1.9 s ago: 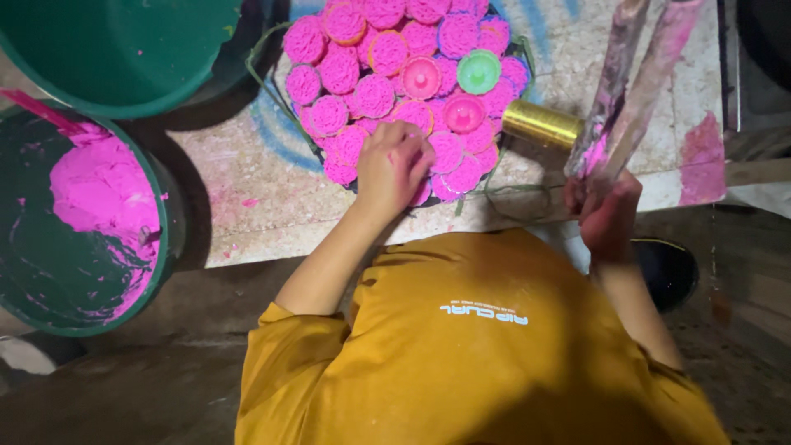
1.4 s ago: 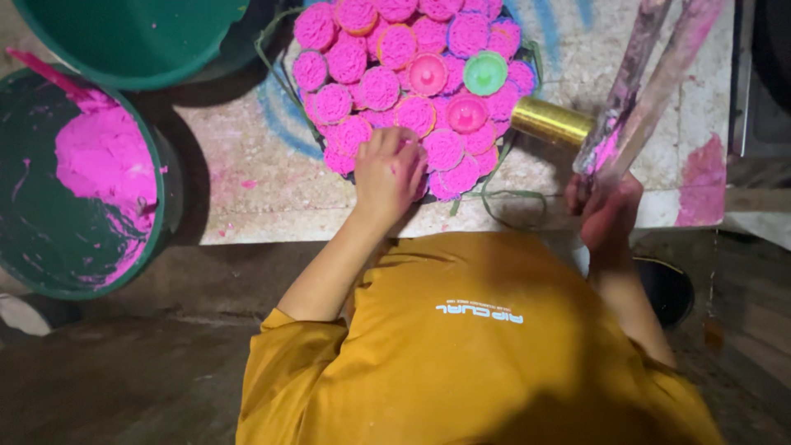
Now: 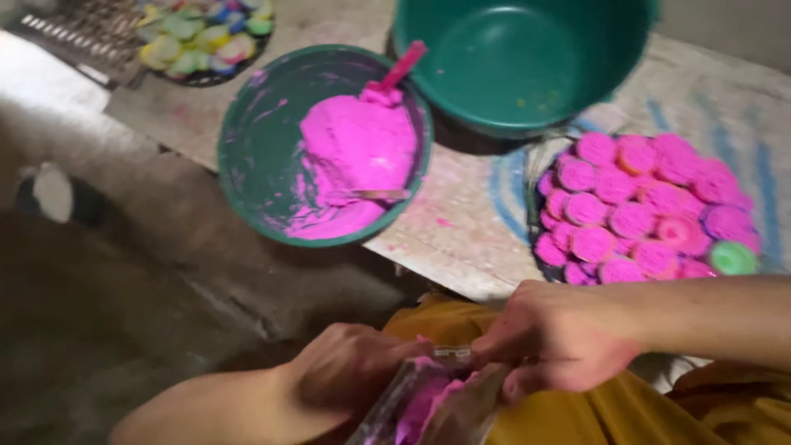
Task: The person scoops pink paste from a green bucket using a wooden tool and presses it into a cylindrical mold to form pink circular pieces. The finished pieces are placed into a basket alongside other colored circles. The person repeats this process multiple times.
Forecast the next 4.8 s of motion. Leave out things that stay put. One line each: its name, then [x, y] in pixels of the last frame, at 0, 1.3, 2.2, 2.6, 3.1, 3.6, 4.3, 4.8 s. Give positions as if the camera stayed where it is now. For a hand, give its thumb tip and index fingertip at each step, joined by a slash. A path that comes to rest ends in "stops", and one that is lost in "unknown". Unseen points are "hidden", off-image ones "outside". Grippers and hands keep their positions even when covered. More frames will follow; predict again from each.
wooden dough press with brass cylinder: [426, 398] [288, 204] [306, 175] [274, 188] [263, 189] [285, 170] [291, 176] [229, 165]
paste-covered spreading knife: [373, 195] [372, 164] [338, 172] [343, 182] [334, 179] [324, 173] [326, 189] [306, 182]
left hand: [413, 399]/[437, 364] [293, 197]/[309, 195] [286, 150]/[316, 144] [279, 182]/[287, 148] [286, 167]/[247, 133] [295, 165]/[255, 137] [296, 171]/[273, 133] [242, 173]/[222, 153]
right hand: [516, 397]/[519, 374] [403, 161]/[387, 148] [360, 174]/[346, 170] [401, 185]/[373, 156] [380, 173]/[360, 149] [341, 181]/[334, 165] [335, 183]/[332, 170] [323, 205]/[294, 177]

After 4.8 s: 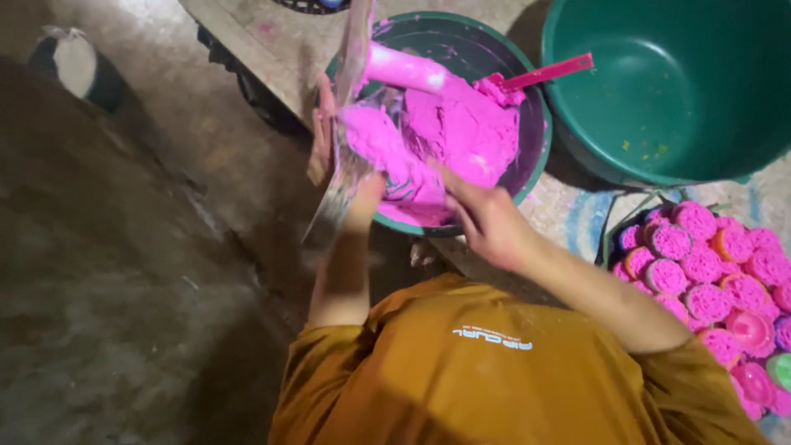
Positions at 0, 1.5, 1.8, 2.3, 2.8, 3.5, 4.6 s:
wooden dough press with brass cylinder: [358, 124] [711, 370] outside outside outside outside outside
paste-covered spreading knife: [414, 163] [462, 184] stops
left hand: [372, 138]/[352, 107] [684, 354]/[684, 319] outside outside outside outside outside
right hand: [451, 201]/[433, 163] outside outside outside outside outside outside

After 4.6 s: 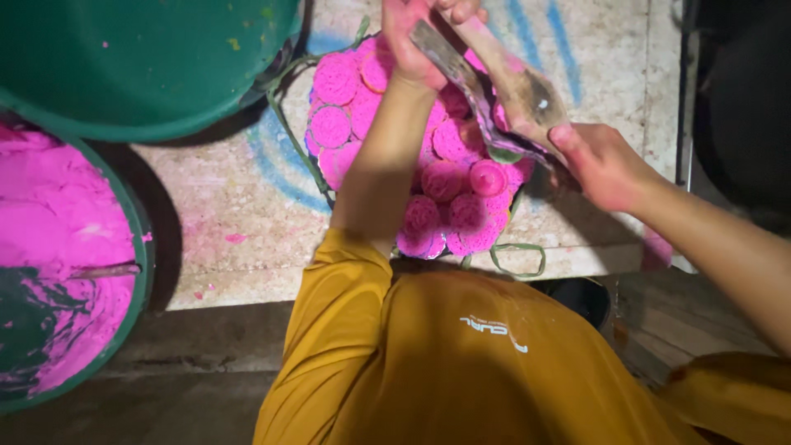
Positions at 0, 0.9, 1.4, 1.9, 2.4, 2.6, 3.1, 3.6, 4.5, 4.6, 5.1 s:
wooden dough press with brass cylinder: [509, 111] [613, 114] [654, 156] [558, 192] [534, 158] [528, 152] [534, 147] [545, 150] [629, 154] [639, 172] [518, 412]
left hand: outside [474, 162]/[484, 146] [489, 164]/[480, 168] [461, 54]/[527, 54] [440, 52]/[465, 78] [436, 40]/[460, 70] [449, 32]/[467, 64] [467, 30]/[483, 61] [484, 194]/[495, 136] [491, 206]/[512, 153] [494, 373]/[499, 355]
right hand: [554, 130]/[555, 172] [660, 167]/[597, 157] [699, 227]/[614, 193] [606, 196]/[558, 220] [580, 177]/[574, 213] [567, 174]/[559, 193] [574, 169]/[569, 190] [589, 166]/[584, 190] [667, 205]/[611, 194] [683, 227]/[617, 205] [600, 415]/[622, 370]

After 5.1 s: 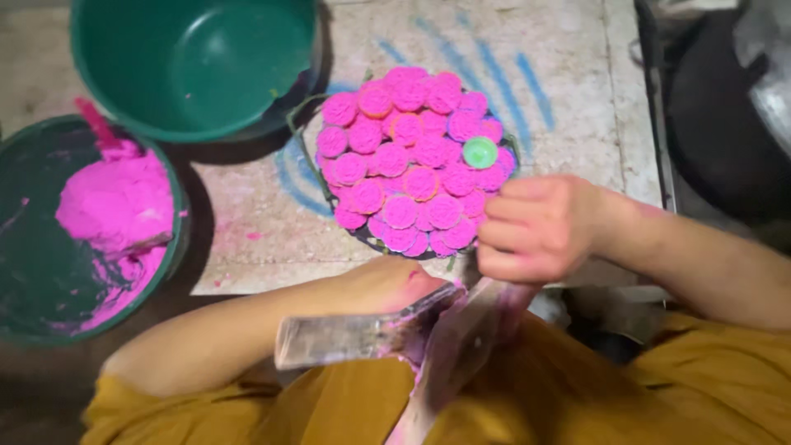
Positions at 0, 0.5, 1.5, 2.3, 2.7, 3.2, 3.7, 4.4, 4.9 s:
wooden dough press with brass cylinder: [439, 331] [207, 417] [0, 337] [38, 304] outside [24, 295] [44, 285] outside outside
paste-covered spreading knife: [146, 246] [146, 246] [118, 233] [152, 276] [62, 254] [38, 291] [57, 285] [21, 260] [8, 266]
left hand: [430, 312]/[440, 303] [153, 411]/[184, 397] [46, 322]/[46, 315] [79, 300]/[61, 301] [23, 306]/[2, 285] [49, 295]/[31, 273] [52, 287]/[48, 260] outside outside
right hand: [496, 316]/[502, 263] [287, 379]/[307, 344] [132, 227]/[116, 222] [132, 277]/[127, 278] [22, 249]/[37, 244] [22, 296]/outside [30, 295]/[17, 283] [14, 258]/[5, 248] outside

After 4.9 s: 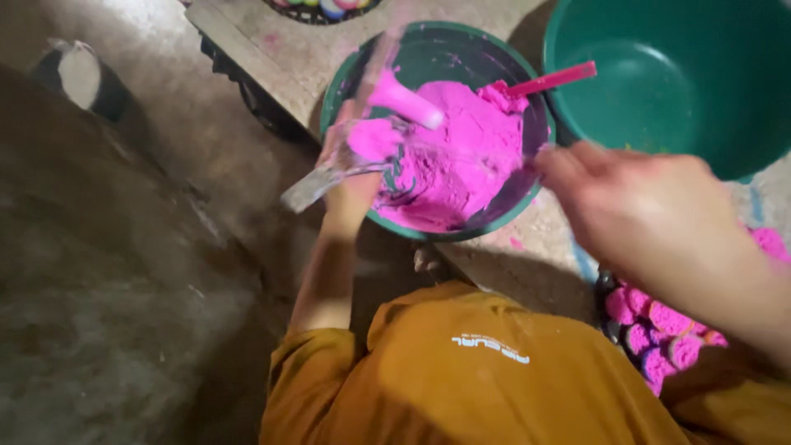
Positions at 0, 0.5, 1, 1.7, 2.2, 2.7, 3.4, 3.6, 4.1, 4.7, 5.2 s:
wooden dough press with brass cylinder: [367, 133] [368, 114] [339, 77] [781, 416] outside outside outside outside outside outside outside
paste-covered spreading knife: [476, 158] [447, 160] [461, 187] [454, 194] stops
left hand: [392, 144]/[364, 106] [398, 117]/[340, 70] [380, 109]/[367, 90] [724, 397]/[726, 364] outside outside outside outside outside outside outside
right hand: [542, 185]/[523, 159] [484, 196]/[469, 168] [488, 202]/[475, 169] outside outside outside outside outside outside outside outside

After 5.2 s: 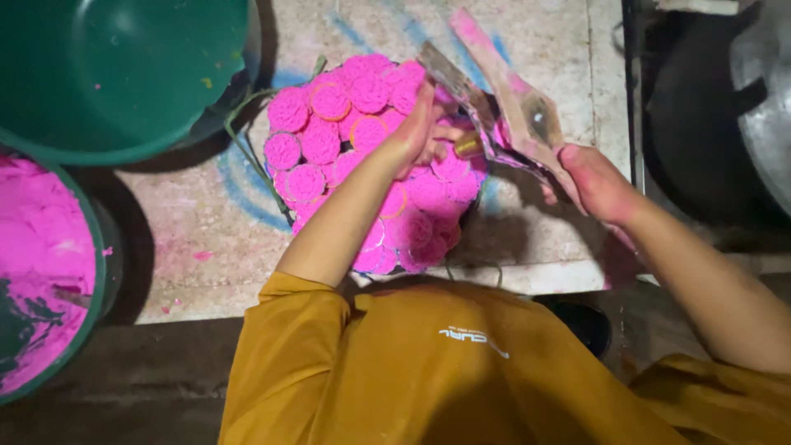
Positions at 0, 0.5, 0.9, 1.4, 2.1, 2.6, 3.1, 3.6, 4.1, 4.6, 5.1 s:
wooden dough press with brass cylinder: [517, 126] [561, 123] [523, 67] [497, 96] hidden hidden hidden hidden hidden hidden hidden
left hand: [421, 69]/[460, 96] [416, 196]/[397, 142] [280, 259]/[252, 233] [262, 292]/[237, 271] outside outside outside outside outside outside outside
right hand: [565, 145]/[541, 176] [575, 166]/[558, 169] [520, 104]/[561, 94] [506, 132]/[549, 102] [32, 404]/[4, 383] outside outside outside outside outside outside

